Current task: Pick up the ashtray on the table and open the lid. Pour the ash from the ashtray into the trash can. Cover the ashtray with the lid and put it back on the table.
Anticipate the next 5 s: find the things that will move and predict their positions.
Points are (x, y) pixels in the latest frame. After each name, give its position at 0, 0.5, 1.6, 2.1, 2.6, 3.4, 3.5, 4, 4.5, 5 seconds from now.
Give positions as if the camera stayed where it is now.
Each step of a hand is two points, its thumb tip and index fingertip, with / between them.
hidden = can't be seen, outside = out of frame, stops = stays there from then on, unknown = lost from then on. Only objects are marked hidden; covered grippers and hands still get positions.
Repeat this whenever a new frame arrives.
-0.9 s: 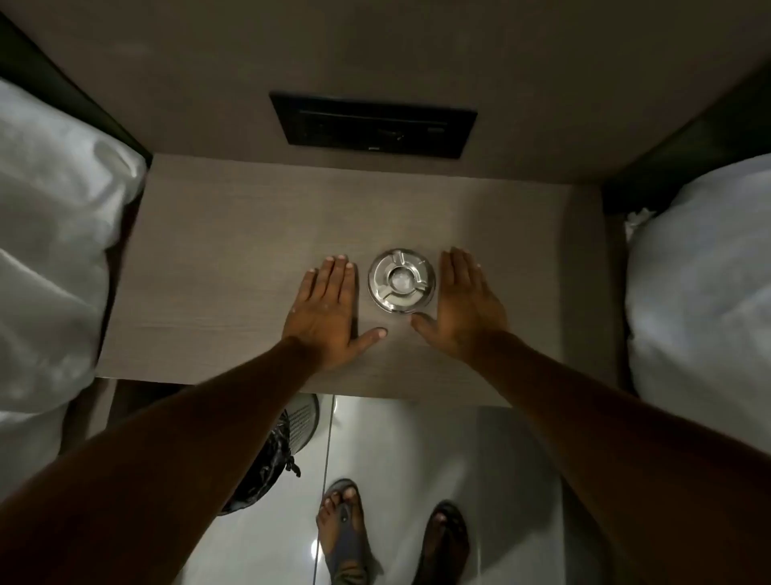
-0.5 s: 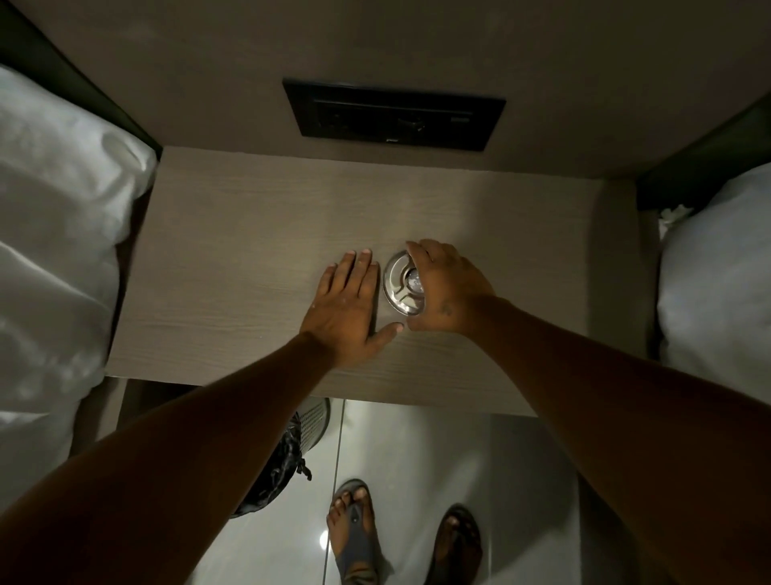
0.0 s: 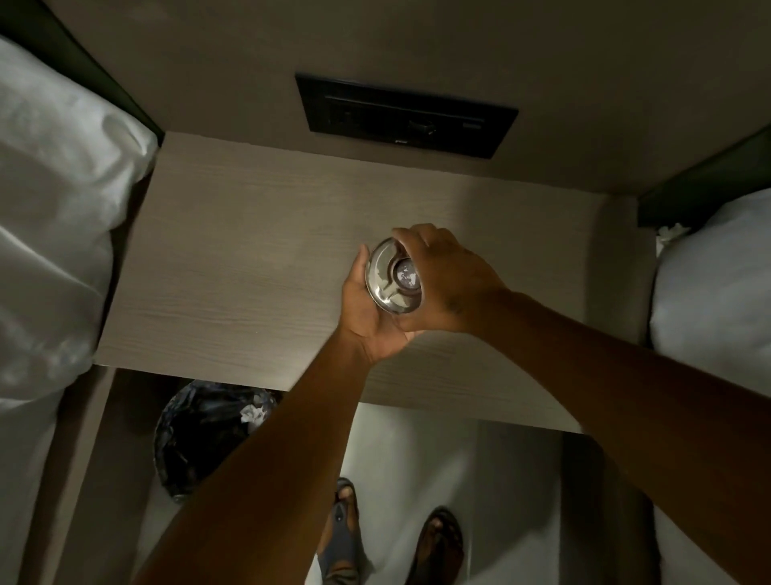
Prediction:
round notched steel ashtray lid: (404, 275) (408, 294) (394, 297) (394, 297) (394, 297) (391, 298) (393, 298) (412, 278) (392, 304) (391, 299)
round steel ashtray bowl: (401, 279) (405, 298) (298, 362) (213, 423) (253, 423) (282, 344) (310, 328) (335, 319) (390, 307) (389, 303)
left hand: (378, 246)/(433, 262) (398, 261)/(445, 279) (261, 331)/(326, 334) (254, 402)/(213, 407) (296, 408)/(279, 404) (238, 301)/(325, 315) (267, 287)/(348, 304) (310, 282)/(377, 297) (371, 266)/(423, 276) (373, 274)/(420, 280)
right hand: (398, 325)/(396, 232) (411, 345)/(390, 251) (394, 383)/(434, 275) (393, 397)/(437, 277) (394, 397)/(436, 275) (380, 342)/(376, 266) (380, 343)/(376, 270) (390, 332)/(403, 248) (399, 353)/(370, 269) (388, 346)/(381, 257)

